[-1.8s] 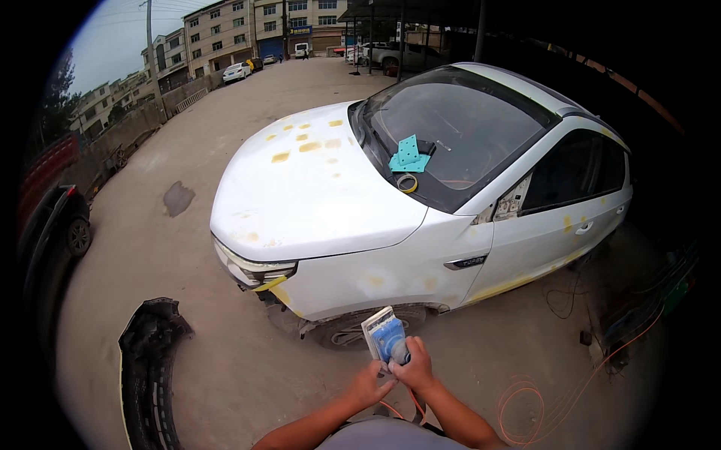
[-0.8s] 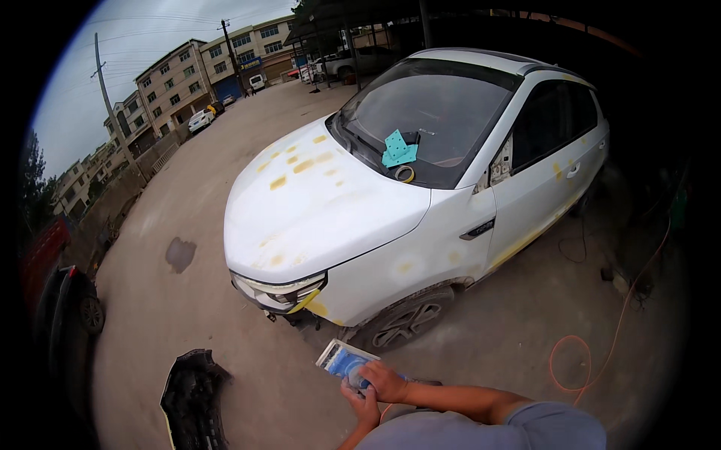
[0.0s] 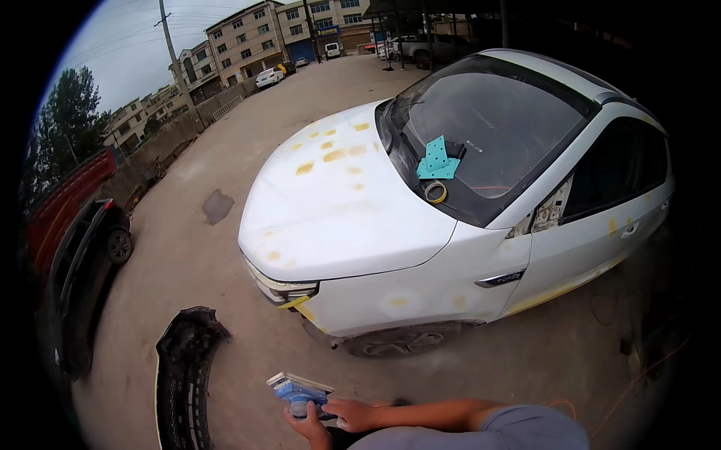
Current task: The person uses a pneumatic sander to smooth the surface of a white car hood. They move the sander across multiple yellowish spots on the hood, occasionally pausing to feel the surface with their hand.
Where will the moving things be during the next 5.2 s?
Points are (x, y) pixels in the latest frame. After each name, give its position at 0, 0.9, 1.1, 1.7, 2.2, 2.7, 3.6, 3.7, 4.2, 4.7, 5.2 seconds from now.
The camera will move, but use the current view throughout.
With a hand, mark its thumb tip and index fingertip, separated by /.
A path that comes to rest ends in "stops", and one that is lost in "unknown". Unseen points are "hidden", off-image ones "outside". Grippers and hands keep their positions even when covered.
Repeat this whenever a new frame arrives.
blue pneumatic sander with hoses: (301, 395) (255, 392) (259, 363) (274, 333) (189, 289) (173, 234) (203, 251) (208, 244) (223, 201) (270, 159) (305, 165)
left hand: (308, 403)/(289, 402) (233, 403)/(241, 387) (238, 372)/(248, 359) (261, 338)/(255, 333) (191, 300)/(178, 288) (172, 244)/(162, 236) (201, 253)/(196, 248) (205, 250)/(200, 245) (221, 204)/(217, 201) (267, 158)/(268, 151) (307, 163)/(311, 154)
right hand: (339, 420)/(322, 407) (287, 395)/(294, 376) (263, 367)/(271, 341) (295, 298)/(297, 291) (381, 256)/(381, 255) (389, 249)/(387, 248) (418, 243)/(425, 235) (422, 246)/(429, 238) (425, 268)/(437, 266) (346, 262)/(354, 264) (310, 263)/(309, 266)

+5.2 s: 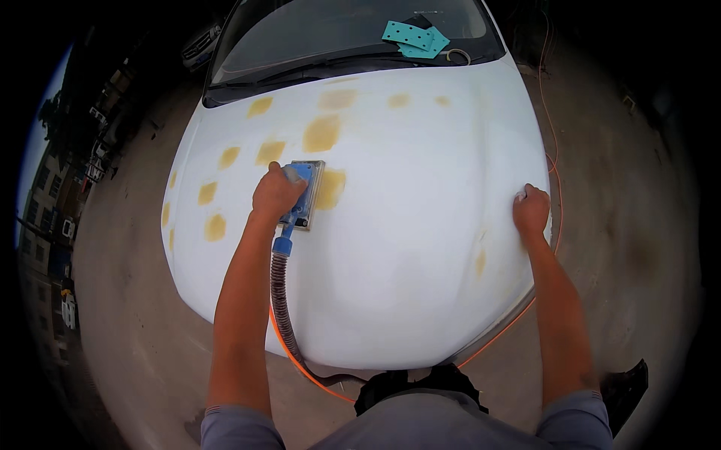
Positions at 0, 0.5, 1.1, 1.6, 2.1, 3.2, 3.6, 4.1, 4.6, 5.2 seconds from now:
blue pneumatic sander with hoses: (299, 193) (285, 187) (291, 185) (313, 192) (308, 196) (303, 192) (303, 195) (299, 196) (309, 200) (309, 195)
left hand: (304, 185)/(279, 176) (298, 178)/(267, 172) (296, 181)/(267, 173) (317, 185)/(287, 174) (315, 188)/(285, 177) (313, 186)/(283, 176) (314, 189)/(283, 177) (309, 188)/(277, 178) (316, 195)/(285, 182) (320, 190)/(290, 178)

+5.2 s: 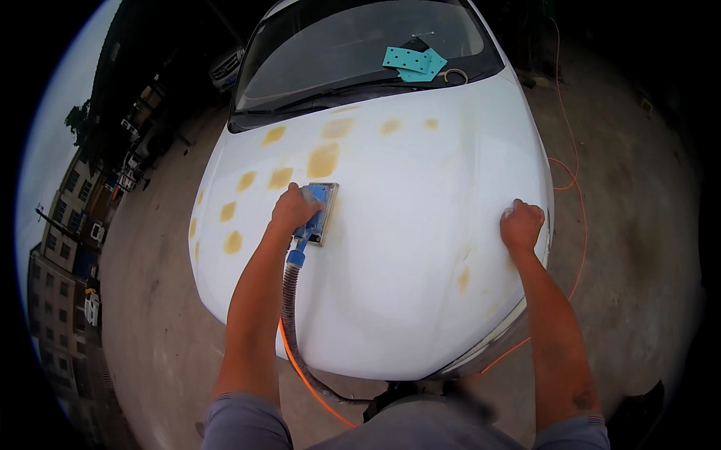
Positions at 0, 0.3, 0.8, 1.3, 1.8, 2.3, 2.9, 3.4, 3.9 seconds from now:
blue pneumatic sander with hoses: (315, 211) (317, 214) (320, 215) (330, 219) (326, 216) (309, 210) (287, 207) (277, 203) (280, 190)
left hand: (324, 207)/(299, 196) (326, 211)/(301, 200) (326, 212)/(300, 200) (331, 215)/(306, 202) (328, 216)/(303, 203) (315, 208)/(291, 199) (294, 203)/(272, 196) (284, 195)/(262, 192) (285, 182)/(264, 179)

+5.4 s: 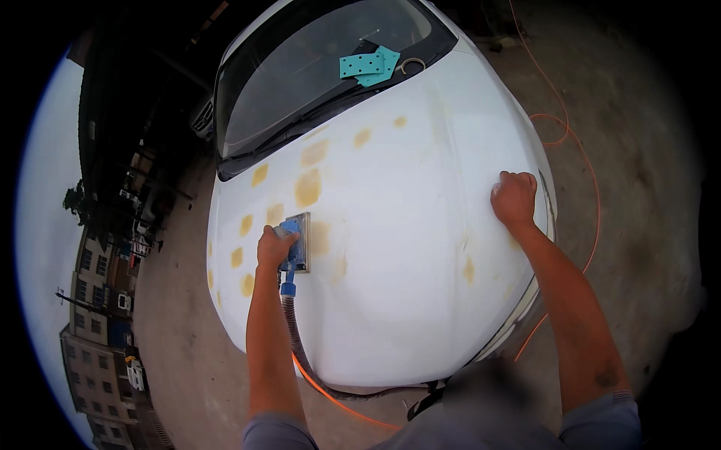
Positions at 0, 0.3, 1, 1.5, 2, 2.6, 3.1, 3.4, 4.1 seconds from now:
blue pneumatic sander with hoses: (293, 242) (320, 237) (319, 230) (322, 231) (321, 235) (313, 231) (318, 232) (318, 224) (338, 203)
left hand: (300, 237)/(278, 236) (323, 234)/(299, 231) (322, 224)/(298, 222) (325, 223)/(301, 222) (324, 228)/(300, 226) (319, 221)/(293, 219) (322, 199)/(323, 208) (299, 227)/(305, 231) (362, 412)/(362, 403)
right hand: (501, 186)/(504, 188) (505, 185)/(508, 188) (503, 184)/(507, 187) (504, 184)/(508, 187) (504, 184)/(508, 185) (493, 191)/(496, 190) (303, 233)/(322, 203) (309, 219)/(332, 198) (324, 201)/(337, 173)

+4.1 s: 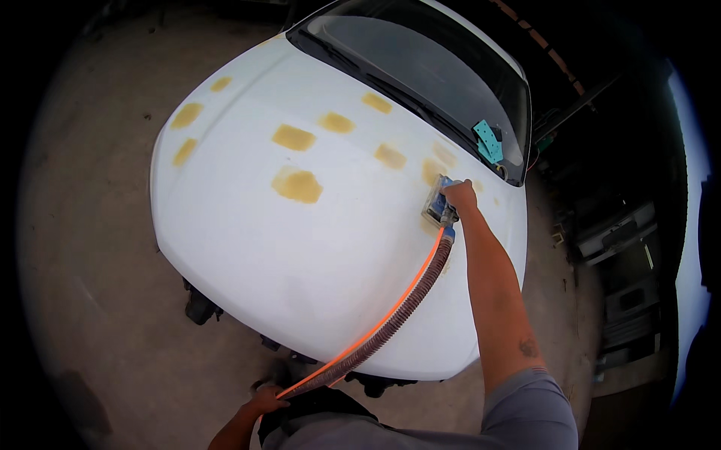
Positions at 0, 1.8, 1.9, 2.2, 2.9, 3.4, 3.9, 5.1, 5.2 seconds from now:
blue pneumatic sander with hoses: (443, 200) (439, 209) (442, 207) (429, 223) (449, 221) (454, 222) (445, 215) (446, 225) (446, 220)
left hand: (290, 403)/(285, 392) (230, 352)/(224, 337) (232, 350)/(225, 335) (220, 237)/(217, 237) (247, 162)/(235, 149) stops
right hand: (440, 190)/(463, 185) (439, 201)/(458, 188) (442, 200)/(460, 187) (431, 221)/(447, 202) (446, 217)/(469, 201) (450, 219)/(473, 203) (441, 206)/(465, 196) (443, 217)/(464, 210) (445, 211)/(466, 204)

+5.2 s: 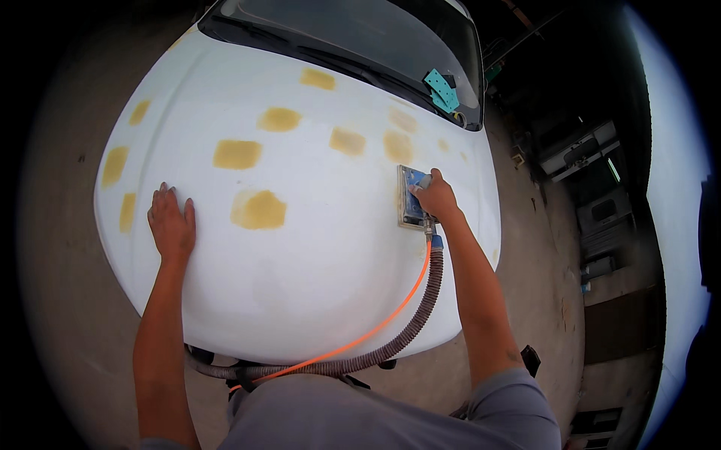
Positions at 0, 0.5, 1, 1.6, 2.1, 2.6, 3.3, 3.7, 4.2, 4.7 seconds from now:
blue pneumatic sander with hoses: (416, 197) (405, 195) (399, 204) (415, 201) (413, 204) (410, 204) (411, 178) (418, 187) (413, 197) (403, 199)
right hand: (413, 189)/(433, 174) (403, 188)/(424, 172) (400, 200)/(420, 181) (414, 194)/(432, 182) (412, 195)/(432, 181) (407, 199)/(428, 181) (411, 166)/(433, 155) (417, 177)/(440, 166) (411, 189)/(433, 173) (404, 190)/(424, 174)

